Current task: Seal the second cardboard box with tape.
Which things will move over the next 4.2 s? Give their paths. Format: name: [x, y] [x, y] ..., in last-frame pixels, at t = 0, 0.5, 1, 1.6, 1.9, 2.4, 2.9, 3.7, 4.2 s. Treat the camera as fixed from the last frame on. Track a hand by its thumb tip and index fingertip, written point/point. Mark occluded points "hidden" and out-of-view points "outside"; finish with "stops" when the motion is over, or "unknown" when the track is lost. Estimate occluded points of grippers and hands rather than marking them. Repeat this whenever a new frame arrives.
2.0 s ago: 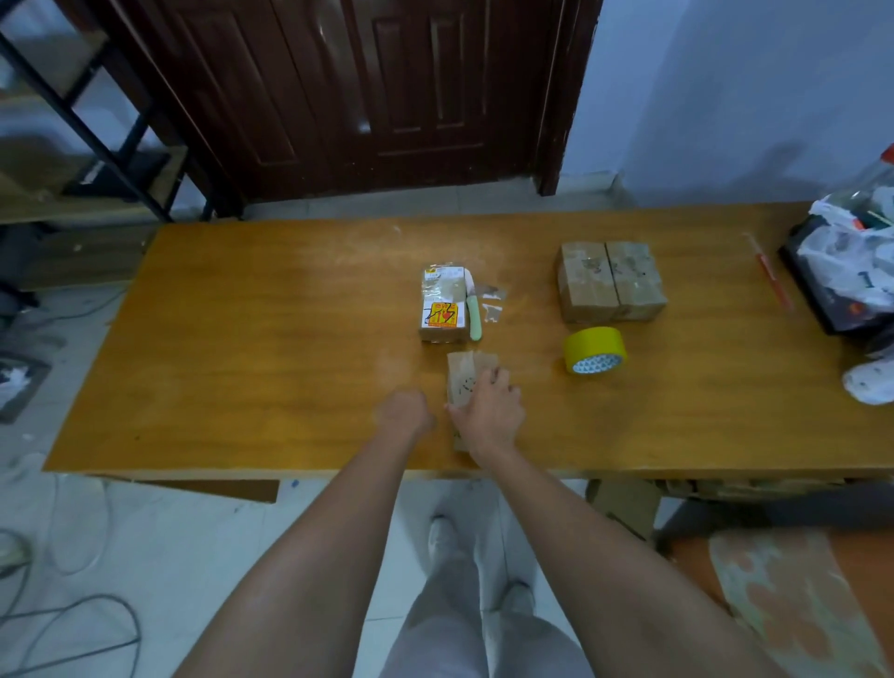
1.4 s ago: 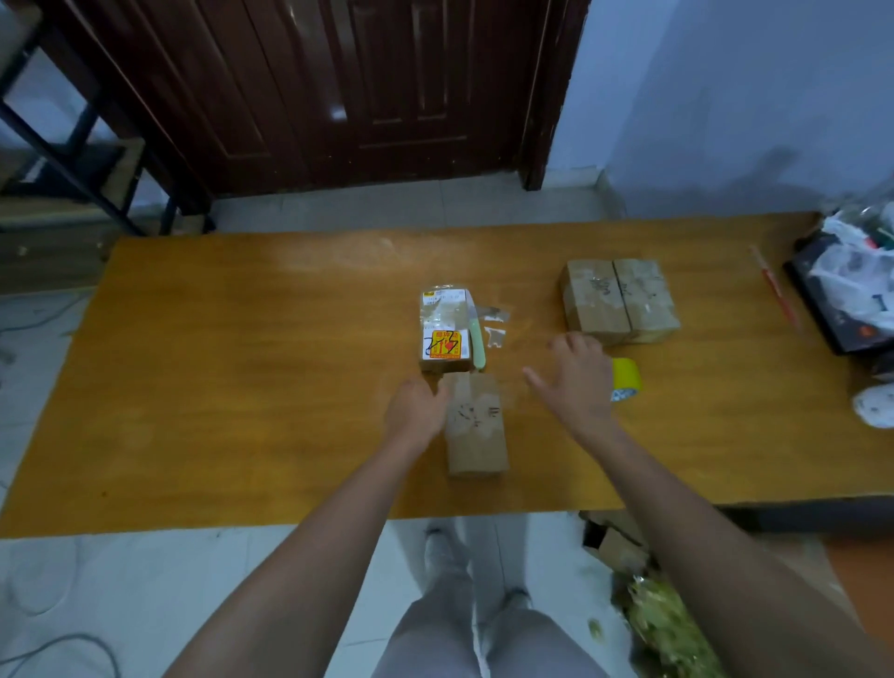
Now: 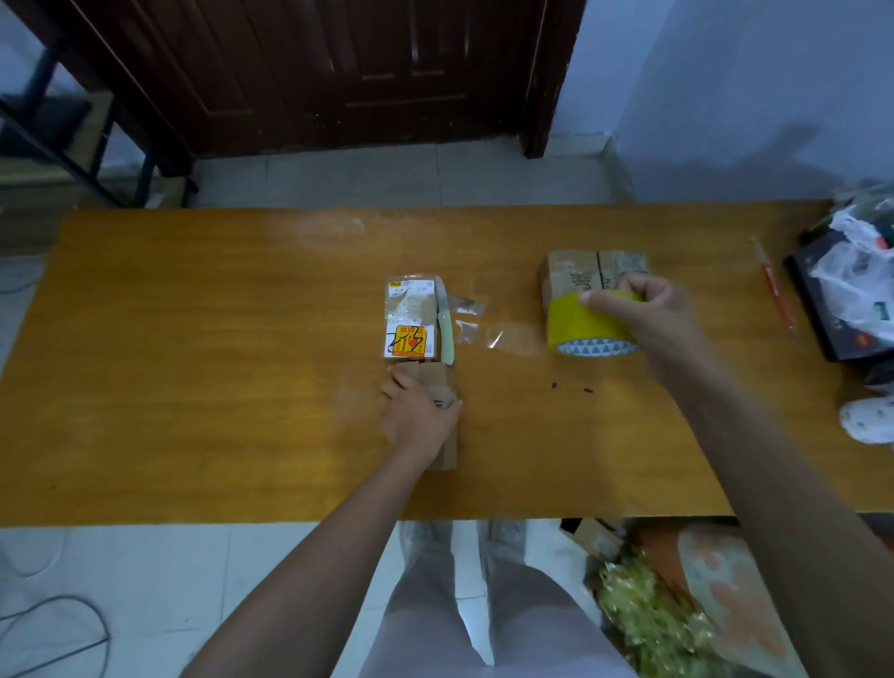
small brown cardboard box: [430, 412] [488, 420] [488, 420] [488, 420] [488, 420] [488, 420] [484, 408] [435, 404] [428, 406]
yellow tape roll: [592, 324] [607, 342] [616, 337] [575, 390] [566, 392] [552, 398] [551, 399] [571, 398] [595, 393]
left hand: [462, 400]/[388, 369] [500, 362]/[491, 363] [492, 370]/[492, 366] [440, 410]/[436, 407] [438, 416]/[435, 413] [442, 419]/[441, 424] [527, 434]/[455, 402] [470, 441]/[403, 395] [465, 440]/[393, 396]
right hand: [584, 296]/[632, 309] [603, 315]/[647, 327] [616, 308]/[658, 321] [558, 385]/[590, 384] [548, 387]/[582, 387] [532, 394]/[566, 391] [533, 392]/[568, 393] [596, 414]/[586, 391] [640, 406]/[619, 379]

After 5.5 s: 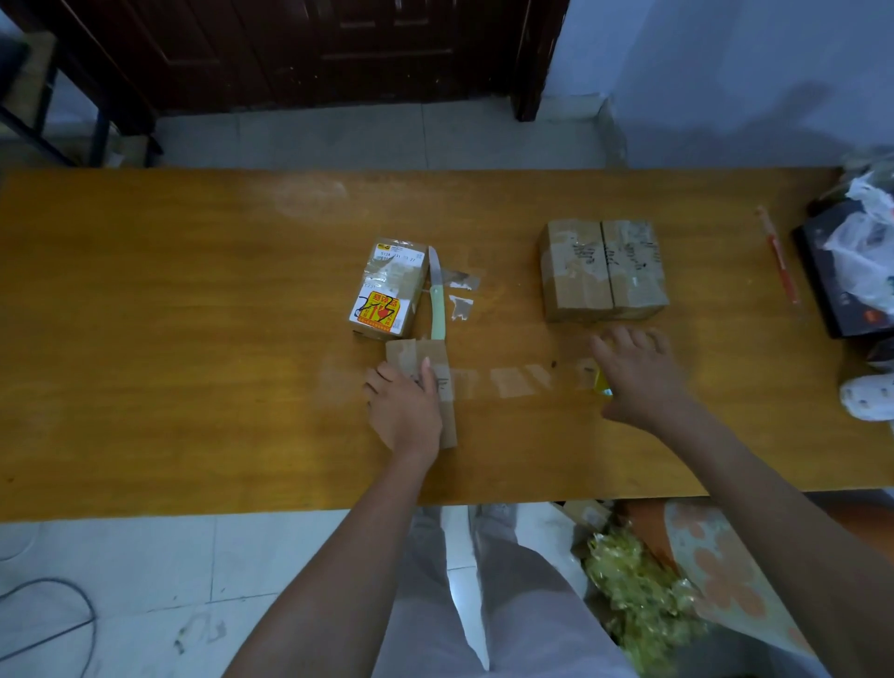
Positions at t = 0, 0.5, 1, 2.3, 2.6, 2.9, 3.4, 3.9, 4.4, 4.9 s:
knife with pale green handle: [437, 294] [435, 285] [497, 309] [473, 409] [474, 406] [474, 402] [471, 412] [496, 333] [471, 304] [486, 301]
left hand: [423, 359]/[390, 374] [424, 361]/[394, 379] [424, 358]/[390, 372] [424, 359]/[394, 374] [424, 359]/[395, 375] [425, 358]/[395, 374] [423, 360]/[393, 375] [405, 358]/[387, 373] stops
right hand: [599, 394]/[586, 337] [438, 305]/[459, 284] [491, 332]/[500, 333] [462, 420]/[467, 435] [462, 422]/[468, 435] [463, 422]/[468, 434] [460, 432]/[465, 447] [491, 359]/[487, 372] [471, 319]/[483, 312] [448, 386]/[455, 380]

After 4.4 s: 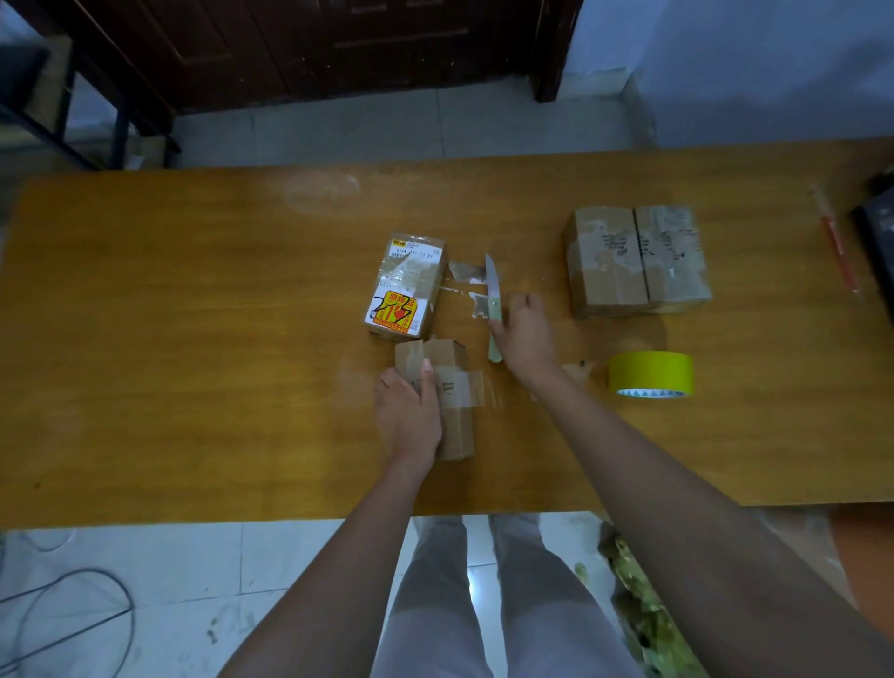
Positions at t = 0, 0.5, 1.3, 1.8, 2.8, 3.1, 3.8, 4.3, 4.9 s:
small brown cardboard box: [439, 397] [438, 397] [462, 387] [483, 384] [491, 371] [494, 367] [498, 364] [488, 373] [489, 380]
knife with pale green handle: [494, 309] [514, 305] stops
left hand: [424, 361]/[405, 375] [422, 360]/[406, 376] [430, 347]/[438, 367] [443, 340]/[453, 362] [471, 345]/[460, 336] [464, 340]/[466, 339] [442, 335]/[487, 338] [432, 346]/[469, 350] [463, 354]/[459, 349]
right hand: [493, 318]/[505, 309] [470, 390]/[477, 384] [470, 367]/[463, 379] [514, 347]/[492, 389] [488, 344]/[500, 356] [515, 332]/[502, 352] [546, 339]/[514, 342] [540, 339]/[502, 358] [506, 357]/[499, 376]

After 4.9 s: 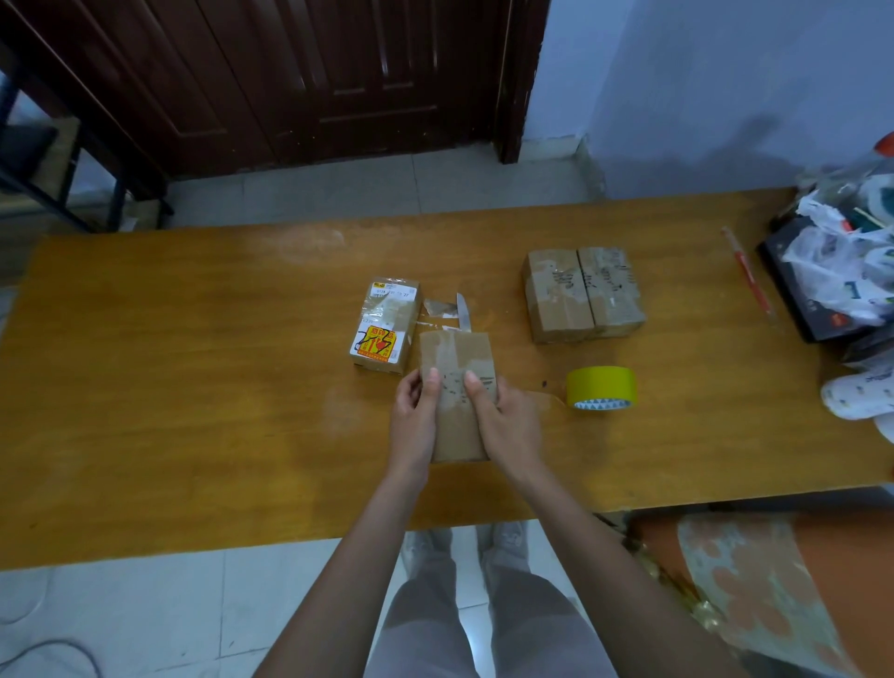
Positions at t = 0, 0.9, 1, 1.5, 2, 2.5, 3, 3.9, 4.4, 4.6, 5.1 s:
small brown cardboard box: [458, 394] [426, 429] [424, 432] [430, 425] stops
yellow tape roll: [601, 387] [601, 387] [591, 385] [569, 393] [562, 393] [597, 361] [566, 372] [525, 402] stops
left hand: [435, 373]/[433, 371] [402, 408]/[401, 415] [399, 410]/[396, 419] [403, 403]/[395, 410] [469, 389]/[490, 358] [495, 369]/[507, 372] [405, 407]/[416, 410] [370, 429]/[381, 407] [382, 431]/[385, 408] [390, 434]/[388, 410] [396, 412]/[389, 401]
right hand: [470, 372]/[467, 391] [574, 359]/[592, 351] [570, 371]/[601, 369] [545, 398]/[589, 391] [536, 396]/[582, 388] [578, 355]/[624, 358] [547, 371]/[585, 366] [508, 394]/[539, 393] [503, 397]/[532, 398] stops

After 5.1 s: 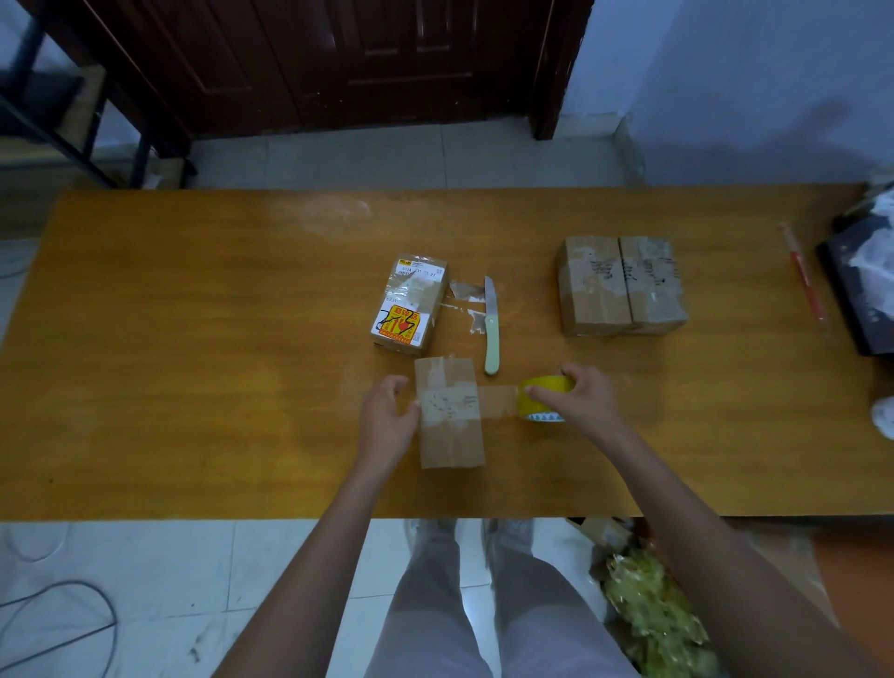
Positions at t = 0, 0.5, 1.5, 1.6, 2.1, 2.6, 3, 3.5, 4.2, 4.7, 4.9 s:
small brown cardboard box: [450, 411] [460, 413] [459, 403] [459, 404] [463, 393] [463, 395] [462, 395] [464, 395] [449, 355] [425, 307] [430, 303]
yellow tape roll: [548, 398] [554, 403] [556, 399] [556, 398] [561, 397] [562, 399] [562, 400] [577, 400] [595, 360] [604, 313] [599, 313]
left hand: [415, 397]/[409, 385] [420, 409]/[422, 396] [497, 418]/[425, 390] [502, 418]/[426, 390] [499, 421]/[425, 371] [500, 420]/[425, 370] [498, 420]/[423, 370] [499, 425]/[422, 376] [491, 388]/[406, 351] [460, 331]/[382, 301] [454, 328]/[392, 301]
right hand: [524, 390]/[557, 394] [532, 393]/[565, 400] [533, 389]/[566, 398] [535, 389]/[569, 398] [544, 386]/[574, 390] [542, 414]/[573, 390] [580, 413]/[579, 390] [608, 407]/[602, 387] [617, 376]/[618, 337] [643, 315]/[624, 282] [634, 314]/[616, 283]

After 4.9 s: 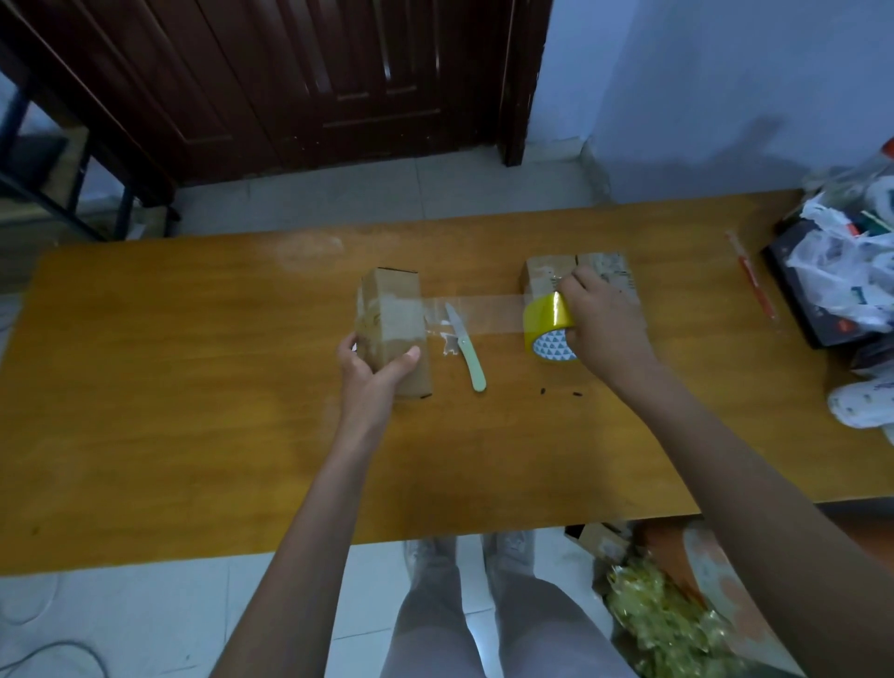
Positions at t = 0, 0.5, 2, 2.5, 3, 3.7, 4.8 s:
small brown cardboard box: [393, 330] [399, 308] [448, 314] [452, 345] [437, 336] [402, 309] [407, 319]
yellow tape roll: [555, 327] [523, 315] hidden [488, 341] [492, 317] [526, 312] [534, 321]
left hand: [418, 351]/[361, 330] [388, 325]/[418, 309] [405, 347]/[415, 335] [490, 389]/[465, 355] [468, 357]/[437, 344] [418, 328]/[396, 321] [392, 329]/[405, 321]
right hand: [586, 326]/[567, 299] [551, 313]/[536, 290] [530, 313]/[509, 300] [510, 341]/[496, 315] [518, 328]/[512, 295] [576, 302]/[556, 283] [583, 318]/[555, 293]

